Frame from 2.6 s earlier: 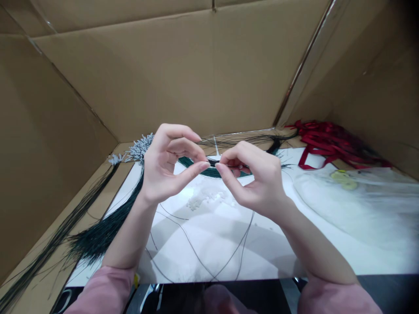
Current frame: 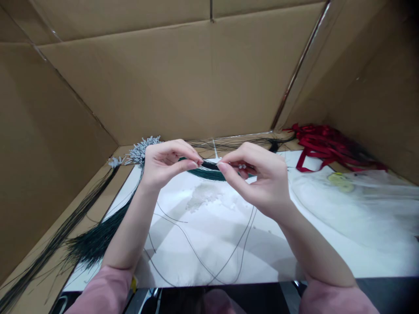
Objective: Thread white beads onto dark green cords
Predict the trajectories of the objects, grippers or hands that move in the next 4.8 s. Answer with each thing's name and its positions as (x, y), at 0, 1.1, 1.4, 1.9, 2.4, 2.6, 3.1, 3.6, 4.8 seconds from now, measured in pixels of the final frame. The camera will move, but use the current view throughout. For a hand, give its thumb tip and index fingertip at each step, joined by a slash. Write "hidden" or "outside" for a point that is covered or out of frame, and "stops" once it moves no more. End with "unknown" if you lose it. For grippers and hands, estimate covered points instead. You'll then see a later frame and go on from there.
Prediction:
small white bead: (200, 165) (203, 168) (203, 168) (203, 167) (205, 167) stops
left hand: (199, 166)/(197, 160) (208, 175)/(202, 160) (208, 175)/(202, 160) (208, 173)/(203, 159) (207, 170)/(207, 164) (208, 171)/(207, 162) stops

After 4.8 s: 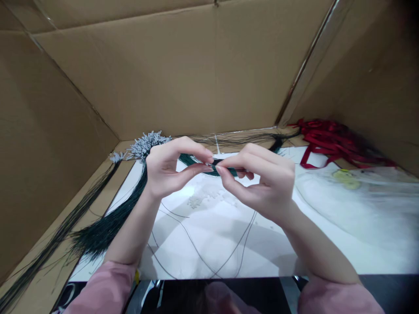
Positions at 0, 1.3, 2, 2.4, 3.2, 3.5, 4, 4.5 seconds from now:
small white bead: (210, 165) hidden hidden (211, 166) (219, 167) hidden hidden hidden
left hand: (213, 168)/(211, 158) (213, 167)/(219, 161) (206, 167)/(210, 146) (206, 170)/(211, 156) (202, 170)/(208, 159) (205, 172)/(211, 154) (206, 172)/(213, 164) (201, 170)/(201, 163)

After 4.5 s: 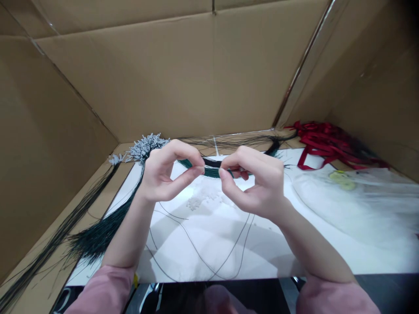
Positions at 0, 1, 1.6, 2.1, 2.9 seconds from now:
left hand: (200, 171)/(200, 165) (196, 172)/(195, 164) (193, 169)/(191, 162) stops
right hand: (226, 171)/(228, 180) (249, 172)/(223, 168) (244, 175)/(222, 166) (243, 171)/(222, 167) (239, 174)/(222, 167)

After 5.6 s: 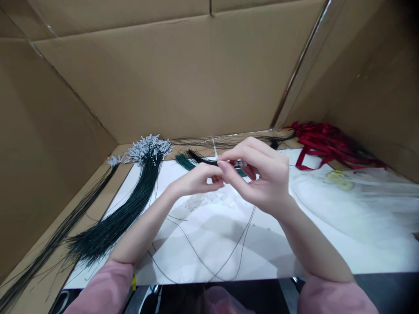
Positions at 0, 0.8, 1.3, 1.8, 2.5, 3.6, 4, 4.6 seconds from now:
left hand: (224, 183)/(226, 183) (207, 174)/(200, 156) (206, 170)/(199, 157) (205, 170)/(200, 156) (206, 170)/(201, 156) (204, 172)/(205, 156) (206, 174)/(208, 158) (208, 175)/(209, 160)
right hand: (224, 161)/(223, 169) (222, 165)/(222, 173) (222, 166)/(221, 177) (220, 168)/(219, 176) (221, 168)/(219, 174) (220, 169)/(218, 177) stops

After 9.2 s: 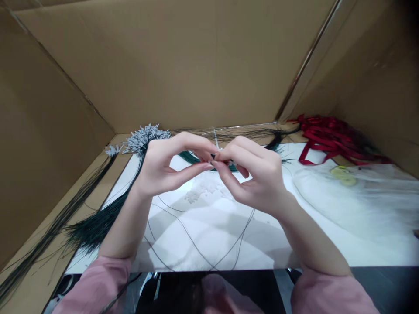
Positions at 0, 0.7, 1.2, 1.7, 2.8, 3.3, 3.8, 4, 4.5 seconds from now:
thin dark green cord: (247, 223) (247, 223) (246, 223) (246, 223) (247, 230) (256, 253) (251, 262) (253, 252) (258, 229)
left hand: (211, 168)/(217, 150) (204, 165)/(217, 150) (205, 164)/(215, 156) (202, 163)/(213, 156) (194, 154)/(204, 148) (189, 189)/(189, 189) (193, 203)/(192, 201) (194, 205)/(195, 205) (236, 221)/(238, 221)
right hand: (222, 161)/(219, 169) (223, 163)/(217, 163) (226, 165)/(218, 166) (225, 165)/(224, 169) (222, 165)/(223, 173) (226, 188)/(229, 195) (212, 208)/(213, 206) (227, 195)/(226, 195) (251, 172)/(247, 170)

